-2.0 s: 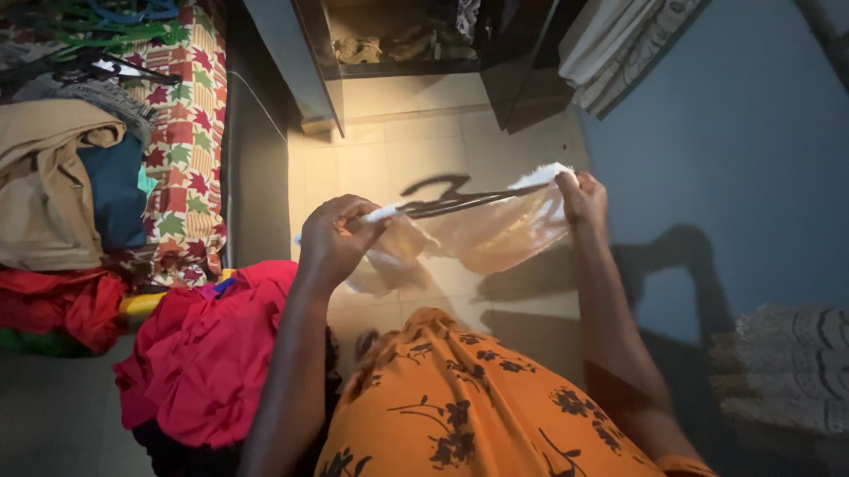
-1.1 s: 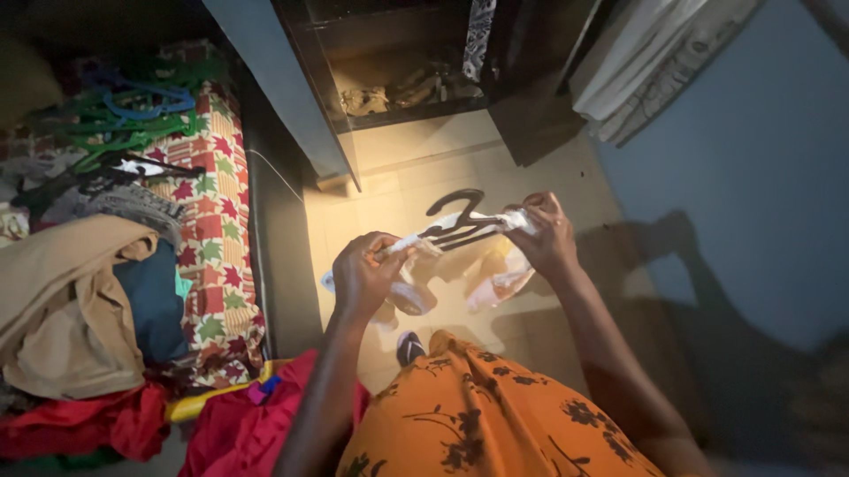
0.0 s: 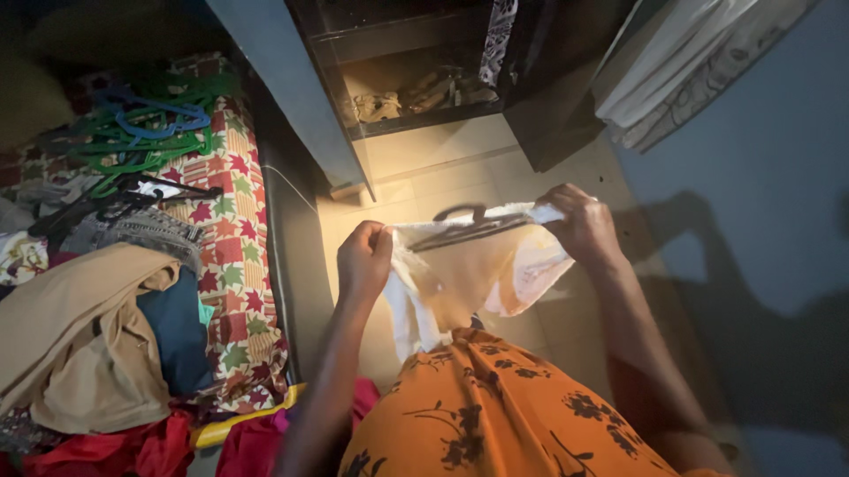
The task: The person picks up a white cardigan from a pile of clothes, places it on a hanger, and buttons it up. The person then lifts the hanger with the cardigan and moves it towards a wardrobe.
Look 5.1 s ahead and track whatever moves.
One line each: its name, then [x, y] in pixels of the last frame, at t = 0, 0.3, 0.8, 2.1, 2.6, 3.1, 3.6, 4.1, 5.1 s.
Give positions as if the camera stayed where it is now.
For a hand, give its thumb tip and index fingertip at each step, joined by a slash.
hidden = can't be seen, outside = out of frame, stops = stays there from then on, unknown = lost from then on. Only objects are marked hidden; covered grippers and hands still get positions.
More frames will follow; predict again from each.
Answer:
white knit cardigan: [471, 265] [474, 249] [477, 223] [452, 202] [375, 216] [277, 234] [228, 205] [144, 195] [109, 200]
black plastic hanger: [467, 228] [475, 206] [519, 171] [440, 157] [339, 171] [254, 193] [155, 181] [38, 145] outside
left hand: [393, 231]/[389, 233] [415, 251]/[419, 240] [367, 240]/[362, 233] [407, 206]/[397, 205] [313, 231]/[302, 232] [230, 262]/[212, 261] [131, 249]/[118, 256] [22, 215]/[4, 221] outside
right hand: [536, 218]/[536, 202] [533, 207]/[542, 190] [569, 174]/[582, 161] [483, 138]/[492, 118] [433, 202]/[436, 189] [355, 223]/[349, 214] [276, 175]/[270, 165] [224, 209]/[198, 196] [205, 191]/[188, 189]

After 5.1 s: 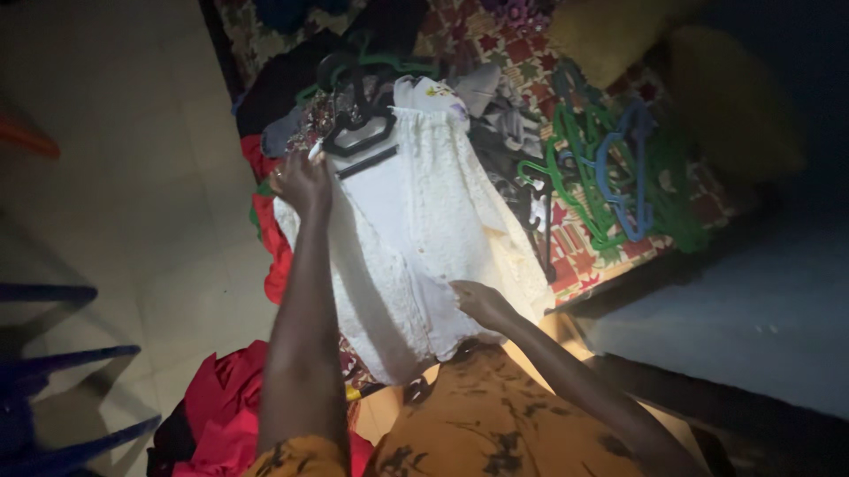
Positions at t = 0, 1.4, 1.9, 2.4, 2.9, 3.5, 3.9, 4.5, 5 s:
white knit cardigan: [411, 238] [415, 254] [416, 254] [418, 252] [419, 253] [417, 254] stops
black plastic hanger: [362, 139] [379, 173] stops
left hand: [320, 158]/[303, 153] [410, 275]/[399, 275] [409, 271]/[409, 268] [419, 266]/[420, 261] [424, 264]/[423, 263] [421, 265]/[423, 264] [427, 291]/[418, 283] [428, 296]/[412, 290] [422, 291]/[415, 290]
right hand: [458, 302]/[453, 282] [440, 273]/[436, 265] [428, 265]/[427, 260] [429, 259]/[424, 256] [429, 263]/[429, 261] [427, 260]/[431, 249] [439, 282]/[435, 277] [439, 291]/[437, 287] [434, 289]/[435, 290]

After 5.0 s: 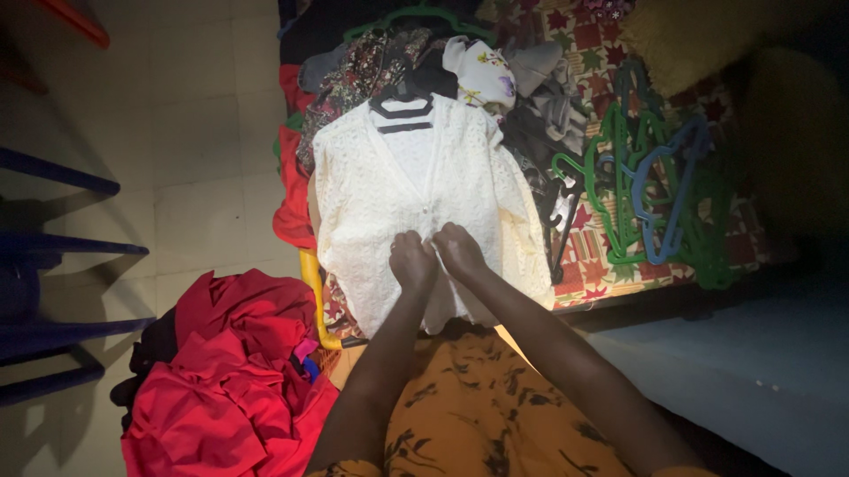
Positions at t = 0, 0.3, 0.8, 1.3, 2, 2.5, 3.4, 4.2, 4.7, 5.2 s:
left hand: [425, 243]/[418, 241] [427, 241]/[418, 239] [418, 242]/[416, 245] [424, 247]/[428, 247] [430, 250]/[429, 245] [435, 251]/[429, 244] [437, 274]/[426, 268] [429, 263]/[422, 257] [427, 251]/[420, 248] [423, 266]/[422, 265]
right hand: [437, 243]/[438, 244] [437, 248]/[443, 246] [436, 250]/[433, 243] [433, 247]/[434, 244] [434, 245]/[436, 239] [439, 246]/[440, 240] [449, 269]/[446, 264] [445, 269]/[445, 270] [437, 278]/[443, 269] [443, 273]/[444, 267]

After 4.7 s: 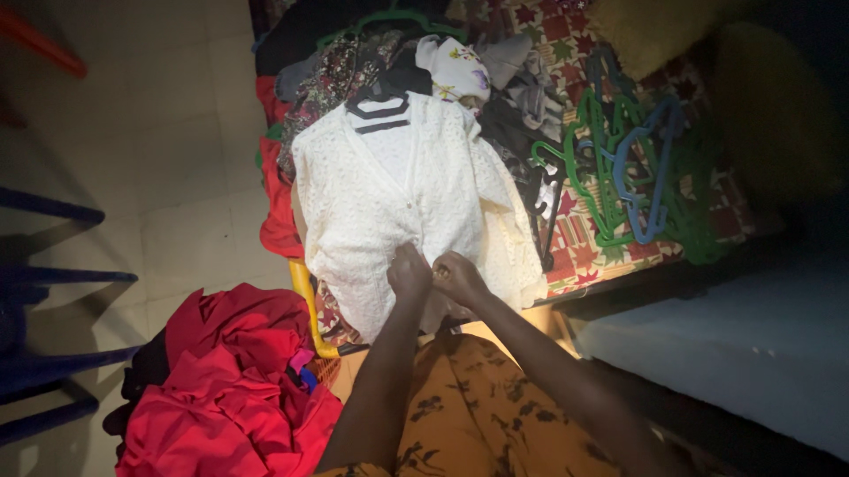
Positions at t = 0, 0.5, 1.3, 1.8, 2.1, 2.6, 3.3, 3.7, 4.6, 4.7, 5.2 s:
white knit cardigan: [409, 205] [413, 204] [415, 197] [415, 197] stops
left hand: [420, 254]/[413, 251] [418, 269]/[417, 268] [428, 267]/[433, 266] [435, 270]/[432, 268] [436, 269]/[432, 265] [436, 267]/[436, 262] stops
right hand: [433, 279]/[437, 269] [438, 273]/[438, 268] [438, 265]/[438, 262] [442, 267]/[440, 263] [439, 264]/[438, 264] [445, 262]/[446, 257] [447, 259]/[452, 250] [445, 258]/[452, 255] stops

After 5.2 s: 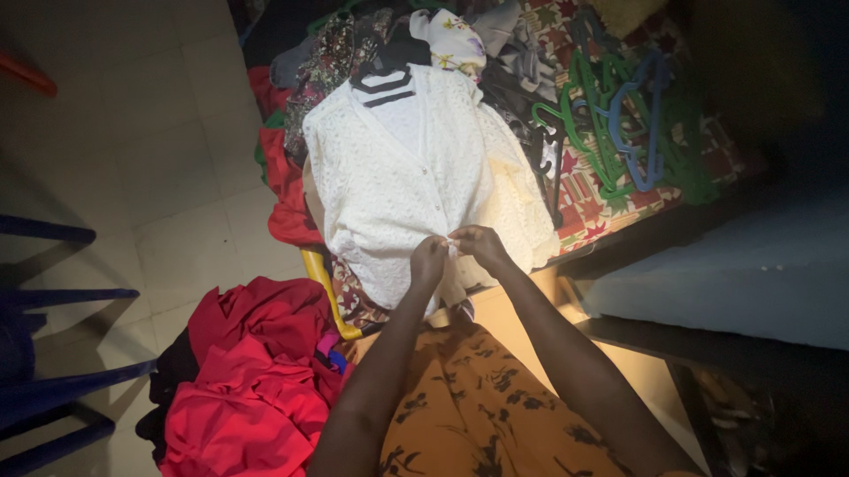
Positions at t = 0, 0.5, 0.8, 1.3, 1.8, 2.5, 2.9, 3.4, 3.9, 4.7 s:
left hand: [445, 244]/[444, 243] [444, 245]/[444, 242] [443, 250]/[440, 243] [439, 250]/[436, 245] [434, 269]/[433, 266] [444, 268]/[424, 259] [425, 265]/[421, 261] [422, 288]/[417, 286] [438, 284]/[426, 280] [434, 264]/[426, 258]
right hand: [455, 242]/[452, 238] [452, 244]/[446, 239] [454, 242]/[446, 237] [446, 246]/[444, 243] [460, 261]/[457, 256] [447, 262]/[443, 260] [453, 254]/[449, 248] [451, 276]/[459, 271] [454, 265]/[453, 258] [446, 256]/[442, 256]

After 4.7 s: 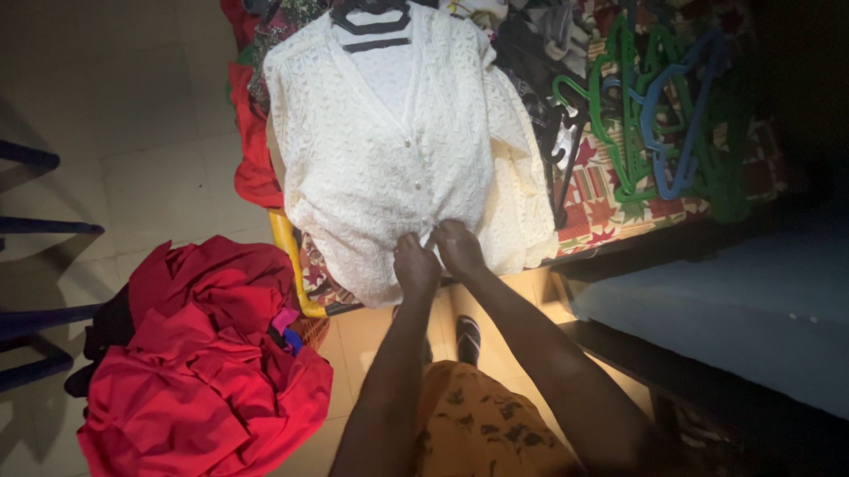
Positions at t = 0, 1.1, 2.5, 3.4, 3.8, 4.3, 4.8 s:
white knit cardigan: [406, 146] [406, 137] [400, 137] [396, 130] stops
left hand: [425, 247]/[417, 239] [419, 249]/[425, 250] [431, 249]/[432, 248] [420, 258]/[420, 262] [429, 260]/[420, 259] [409, 269]/[404, 268] [413, 269]/[417, 273]
right hand: [439, 241]/[436, 240] [439, 248]/[439, 242] [434, 248]/[442, 242] [440, 275]/[446, 274] [429, 259]/[433, 258] [438, 256]/[435, 248] [427, 255]/[428, 252]

